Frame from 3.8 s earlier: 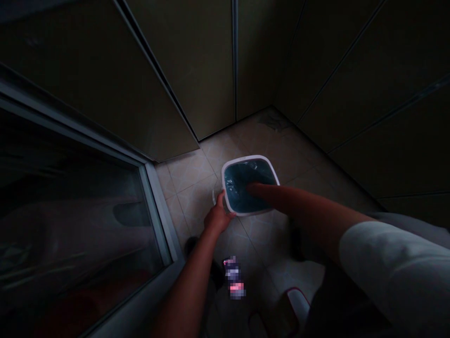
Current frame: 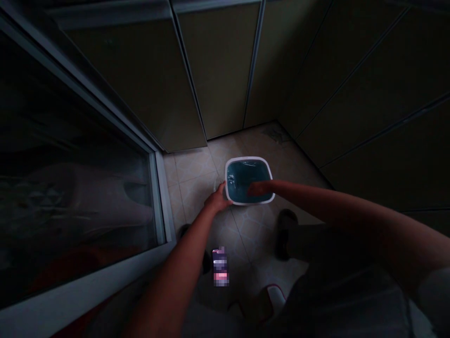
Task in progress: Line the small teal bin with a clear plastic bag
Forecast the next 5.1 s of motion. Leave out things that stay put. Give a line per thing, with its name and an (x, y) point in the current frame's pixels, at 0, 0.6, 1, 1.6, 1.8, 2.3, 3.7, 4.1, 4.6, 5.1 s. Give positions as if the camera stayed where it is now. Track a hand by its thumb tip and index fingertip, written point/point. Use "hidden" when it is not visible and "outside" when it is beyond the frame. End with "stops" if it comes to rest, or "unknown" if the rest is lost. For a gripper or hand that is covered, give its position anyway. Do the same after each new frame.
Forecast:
white hinged bin rim: (248, 180) (248, 180) (248, 180) (248, 180) (248, 180) (249, 181) (249, 138) stops
left hand: (232, 203)/(225, 182) (235, 195)/(233, 188) (254, 183)/(135, 28) (217, 153)/(193, 120) (229, 179)/(229, 164) (240, 227)/(241, 212) (234, 224)/(236, 203) (233, 210)/(236, 199) (218, 188)/(214, 190) (211, 176)/(209, 182)

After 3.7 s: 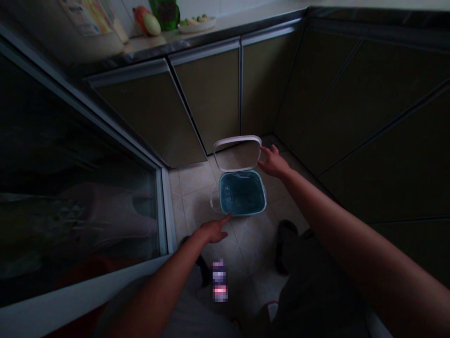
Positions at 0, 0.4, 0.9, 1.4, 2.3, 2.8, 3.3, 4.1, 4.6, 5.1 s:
clear plastic bag: (241, 193) (241, 193) (241, 193) (240, 194) (249, 225) (245, 254) (246, 242) (242, 231) stops
left hand: (227, 235)/(230, 215) (226, 221)/(230, 210) (214, 201)/(212, 202) (205, 190)/(204, 195) (128, 238)/(145, 214) (37, 275)/(99, 216) (204, 206)/(205, 205) (208, 200)/(209, 202) (205, 198)/(202, 190) (208, 216)/(208, 207)
right hand: (257, 163)/(261, 148) (258, 163)/(261, 151) (265, 191)/(264, 196) (275, 180)/(276, 183) (359, 188)/(356, 197) (395, 219)/(395, 234) (281, 204)/(286, 206) (276, 209)/(284, 209) (264, 170)/(268, 166) (257, 160)/(259, 151)

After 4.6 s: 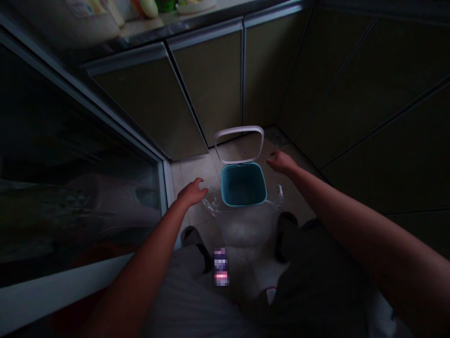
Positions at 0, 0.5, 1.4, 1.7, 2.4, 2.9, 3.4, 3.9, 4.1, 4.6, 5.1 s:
white hinged bin rim: (239, 146) (239, 147) (243, 186) (243, 186) (243, 186) (243, 186) (243, 186) (243, 186) (243, 186) (242, 185) (236, 163)
left hand: (207, 189)/(203, 181) (209, 206)/(209, 198) (234, 218)/(223, 225) (238, 216)/(226, 224) (232, 195)/(220, 204) (137, 196)/(190, 213) (186, 132)/(204, 159) (220, 195)/(216, 199) (213, 219)/(210, 220) (214, 215)/(212, 213) (209, 206)/(208, 200)
right hand: (265, 161)/(270, 158) (259, 151)/(261, 142) (266, 201)/(267, 202) (262, 212)/(266, 215) (254, 200)/(264, 207) (369, 147)/(309, 186) (283, 126)/(274, 154) (260, 185)/(261, 189) (260, 205)/(256, 204) (259, 207)/(254, 209) (256, 161)/(253, 162)

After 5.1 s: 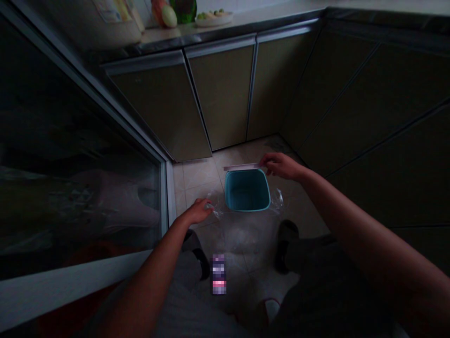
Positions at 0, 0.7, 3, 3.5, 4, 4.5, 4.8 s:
white hinged bin rim: (245, 167) (246, 149) stops
clear plastic bag: (245, 231) (245, 231) hidden (256, 250) (248, 170) (252, 182) (252, 185)
right hand: (264, 167)/(260, 167) (265, 156)/(265, 140) unknown

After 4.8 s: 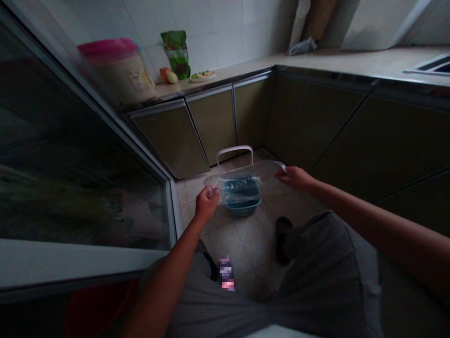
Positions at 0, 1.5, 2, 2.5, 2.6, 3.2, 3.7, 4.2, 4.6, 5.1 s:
clear plastic bag: (243, 183) (236, 191) (237, 184) (237, 190) (237, 188) (239, 189) (239, 191) (240, 191) (241, 192) (242, 195)
left hand: (219, 193)/(217, 188) (217, 180)/(216, 176) (219, 185)/(217, 182) (211, 187)/(215, 187) (208, 189)/(208, 188) (224, 190)/(229, 189) (223, 195)/(227, 186) (223, 203)/(227, 184) (222, 208)/(224, 184) (222, 213)/(224, 188)
right hand: (277, 180)/(276, 176) (234, 203)/(235, 189) unknown

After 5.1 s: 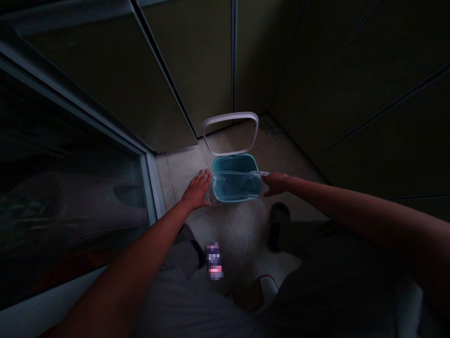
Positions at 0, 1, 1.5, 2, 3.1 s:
white hinged bin rim: (231, 134) (230, 139) (239, 169) (235, 147) (231, 135)
left hand: (210, 204)/(212, 173) (207, 165)/(208, 162) (216, 158)/(215, 164) (211, 159)/(210, 157) (211, 151)/(211, 155)
right hand: (266, 197)/(263, 183) (260, 165)/(256, 162) (256, 162)/(255, 160) (253, 162)/(256, 158) (260, 163)/(259, 159)

